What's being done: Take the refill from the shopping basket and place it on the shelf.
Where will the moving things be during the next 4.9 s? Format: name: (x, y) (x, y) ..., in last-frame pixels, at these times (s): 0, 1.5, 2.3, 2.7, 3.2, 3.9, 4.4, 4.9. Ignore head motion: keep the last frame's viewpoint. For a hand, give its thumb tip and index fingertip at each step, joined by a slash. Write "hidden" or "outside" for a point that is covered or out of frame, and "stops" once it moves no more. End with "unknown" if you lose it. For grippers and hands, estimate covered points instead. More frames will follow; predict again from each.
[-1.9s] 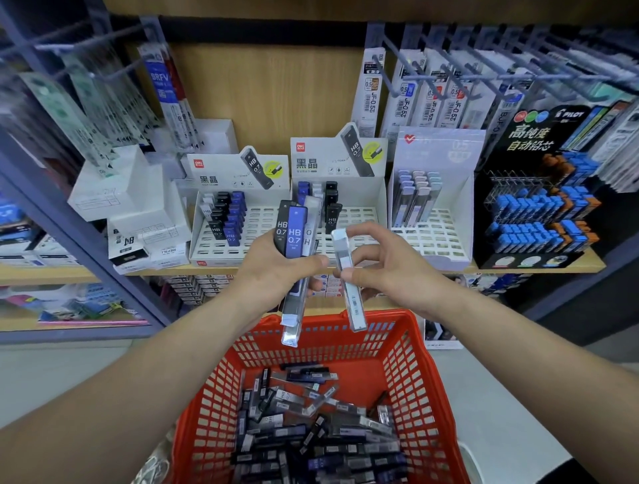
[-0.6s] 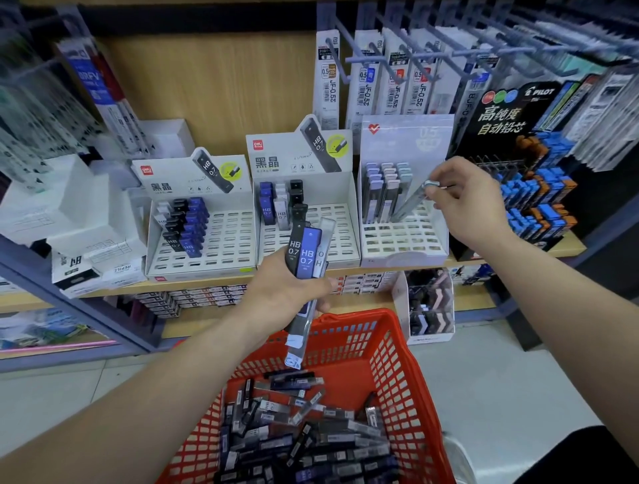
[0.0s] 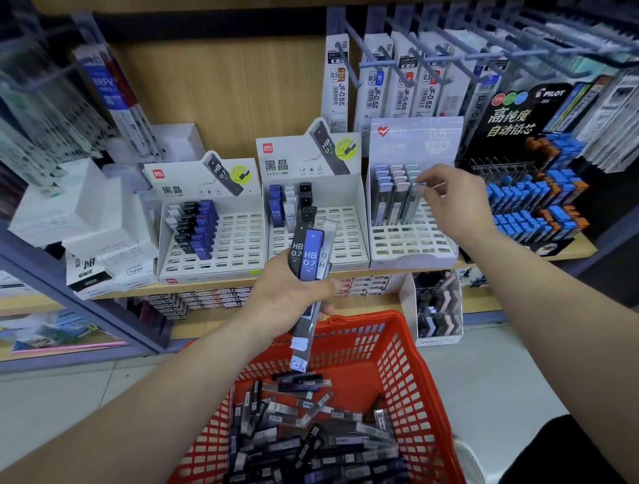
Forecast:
bunch of assorted lead refill cases: (309, 281) (278, 288) (168, 304) (99, 311) (69, 302) (139, 300) (237, 316) (229, 302)
white HB lead refill case: (327, 245) (314, 247) (265, 259) (148, 224) (163, 229) (160, 231) stops
blue HB 0.7 lead refill case: (312, 256) (280, 255) (172, 269) (100, 274) (71, 264) (141, 263) (265, 268) (303, 218)
black HB 0.7 lead refill case: (299, 250) (264, 251) (148, 265) (70, 273) (36, 266) (119, 259) (236, 267) (226, 260)
left hand: (339, 286)/(320, 274) (313, 278)/(307, 264) (205, 288)/(199, 281) (131, 290)/(122, 294) (100, 278)/(92, 280) (167, 288)/(159, 278) (269, 307)/(258, 288) (260, 290)/(238, 280)
right hand: (421, 185)/(418, 181) (330, 252)/(340, 240) (262, 255)/(260, 233) (163, 212)/(161, 206) (168, 222)/(163, 223) (106, 259)/(128, 258) (253, 259)/(269, 253) (308, 205)/(303, 203)

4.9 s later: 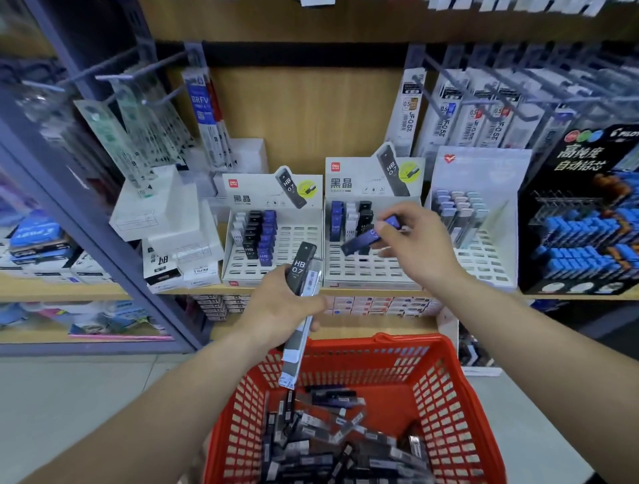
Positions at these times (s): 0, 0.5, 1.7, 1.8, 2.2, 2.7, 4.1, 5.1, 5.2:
bunch of assorted lead refill cases: (301, 309) (283, 306) (321, 336) (326, 338) (328, 340) (317, 341) (309, 329) (314, 318) (314, 318)
blue HB 0.7 lead refill case: (370, 236) (335, 228) (335, 236) (335, 236) (335, 236) (335, 236) (335, 236) hidden hidden
black HB 0.7 lead refill case: (301, 268) (284, 263) (331, 286) (336, 287) (340, 291) (342, 269) hidden (371, 236) (371, 236)
light blue lead refill case: hidden hidden hidden hidden hidden (319, 330) (310, 327) (333, 301) (340, 293)
lavender lead refill case: hidden hidden hidden hidden hidden hidden (295, 369) (303, 356) (303, 354)
left hand: (331, 300)/(309, 289) (315, 294)/(298, 279) (355, 323)/(343, 298) (362, 327)/(349, 303) (370, 327)/(351, 302) (359, 325)/(346, 298) (345, 316)/(331, 302) (353, 314)/(335, 297) (354, 313)/(337, 296)
right hand: (380, 223)/(377, 221) (337, 227)/(339, 219) (327, 271)/(341, 261) (337, 271)/(350, 265) (342, 272)/(351, 268) (361, 234)/(363, 234) (350, 244)/(342, 241) (351, 264)/(344, 264) (359, 261)/(352, 260)

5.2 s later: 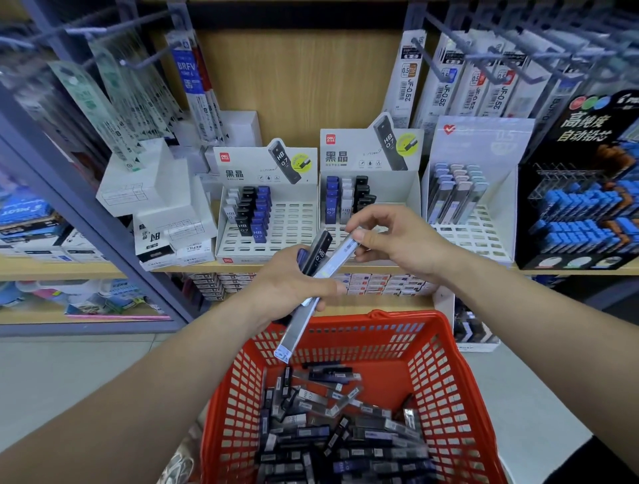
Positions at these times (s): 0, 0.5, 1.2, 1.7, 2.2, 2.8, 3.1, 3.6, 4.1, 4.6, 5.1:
bunch of assorted lead refill cases: (307, 291) (301, 278) (350, 273) (359, 268) (354, 272) (338, 250) (316, 236) (305, 243) (338, 257) (358, 270) (355, 272)
light blue lead refill case: (332, 264) (342, 254) (444, 224) (466, 200) (447, 205) (451, 207) (451, 207) (451, 207) hidden hidden hidden
lavender lead refill case: (296, 327) (296, 309) (348, 296) (358, 289) (355, 291) (344, 277) (337, 260) (359, 234) (417, 232) (468, 216) (456, 214)
black HB 0.7 lead refill case: (316, 254) (309, 238) (357, 236) (366, 233) (360, 236) (336, 220) (312, 207) (306, 216) (344, 235) (367, 249) (364, 251)
left hand: (347, 286)/(330, 270) (341, 259)/(327, 256) (388, 256)/(367, 251) (395, 253)/(376, 248) (391, 255)/(372, 251) (369, 229)/(351, 232) (353, 214)/(334, 219) (338, 222)/(318, 227) (369, 247)/(359, 247) (385, 261)/(376, 265) (382, 265)/(371, 266)
right hand: (352, 234)/(345, 233) (375, 271)/(367, 252) (439, 225)/(448, 184) (480, 184)/(488, 175) (459, 190)/(454, 186) (365, 275)/(370, 276) (329, 301)/(344, 290) (394, 228)/(387, 240) (437, 227)/(444, 212) (488, 201)/(487, 197) (463, 201)/(463, 193)

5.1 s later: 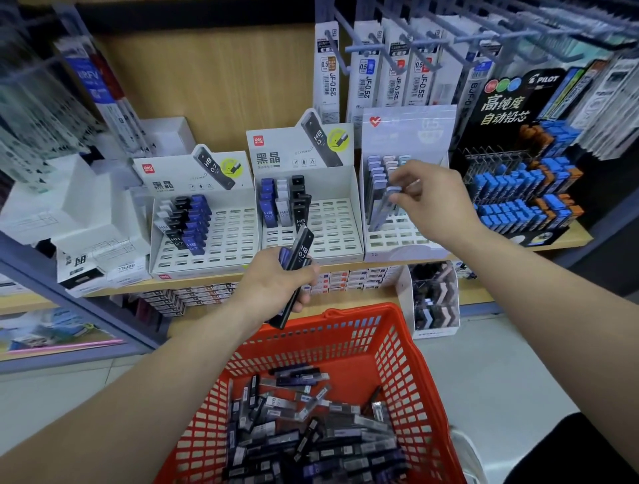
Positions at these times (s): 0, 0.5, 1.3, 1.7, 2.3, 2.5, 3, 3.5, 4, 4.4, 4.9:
bunch of assorted lead refill cases: (292, 276) (287, 275) (282, 284) (248, 285) (225, 292) (224, 294) (228, 296) (205, 288) (185, 284) (182, 284) (191, 284)
black HB 0.7 lead refill case: (299, 253) (291, 253) (296, 248) (311, 205) (292, 228) (288, 227) (270, 230) (245, 233) stops
white HB lead refill case: hidden hidden hidden (256, 254) (230, 258) (228, 259) (239, 260) (273, 212) (275, 217) stops
blue HB 0.7 lead refill case: hidden hidden hidden hidden hidden hidden hidden (202, 273) (182, 269) (177, 269) (183, 266)
left hand: (317, 266)/(309, 268) (313, 266)/(305, 267) (319, 260)/(315, 255) (271, 252)/(274, 253) (250, 255)/(252, 262) (248, 256)/(251, 264) (260, 264)/(261, 267) (219, 263)/(221, 251) (192, 254)/(204, 249) (188, 255)/(203, 252) (193, 252)/(210, 249)
right hand: (393, 193)/(392, 185) (374, 195)/(373, 188) (308, 226)/(315, 218) (335, 188)/(339, 183) (315, 213)/(309, 211) (306, 218)/(299, 215) (250, 232)/(249, 240) (283, 199)/(282, 194) (279, 207)/(277, 205) (280, 207)/(280, 205) (284, 205)/(281, 199)

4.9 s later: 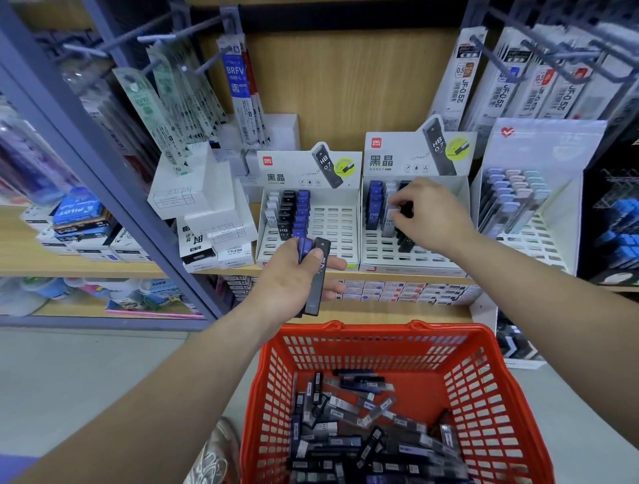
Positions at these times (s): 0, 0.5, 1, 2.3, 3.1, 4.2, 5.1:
bunch of assorted lead refill cases: (310, 275) (375, 282) hidden hidden hidden hidden hidden
black HB 0.7 lead refill case: (316, 276) (383, 287) (406, 257) (410, 244) stops
blue HB 0.7 lead refill case: (304, 257) (371, 261) (363, 263) (361, 278) (388, 235) (375, 218) (371, 221)
left hand: (317, 245)/(329, 244) (393, 260)/(406, 264) (382, 260)/(394, 261) (379, 274)/(381, 267) (383, 256)/(386, 239) (372, 278)/(371, 248) (374, 278)/(370, 247)
right hand: (396, 209)/(391, 203) (406, 250)/(402, 250) (431, 233)/(430, 227) (376, 251)/(375, 250) (407, 219)/(407, 212) (378, 201)/(374, 196) (401, 217)/(409, 187)

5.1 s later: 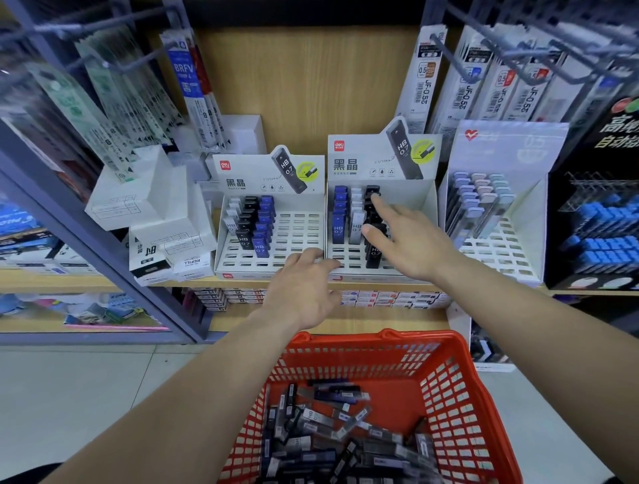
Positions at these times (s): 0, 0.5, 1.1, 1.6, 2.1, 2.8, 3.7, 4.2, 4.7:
handful of dark lead refill cases: hidden hidden hidden hidden (361, 471) (358, 471) (325, 417) stops
handful of clear grey lead refill cases: hidden hidden hidden hidden hidden hidden (375, 427) (370, 422) (350, 424)
left hand: (339, 288)/(337, 255) (350, 300)/(344, 265) outside/(301, 456) outside/(336, 441) outside/(354, 441) outside/(344, 453) (336, 440)/(331, 424) (340, 432)/(332, 425) (345, 431)/(334, 422)
right hand: (365, 224)/(376, 193) (380, 248)/(398, 210) outside/(404, 443) outside/(388, 429) outside/(372, 429) outside/(375, 466) (353, 431)/(363, 417) (358, 427)/(361, 411) (344, 413)/(345, 417)

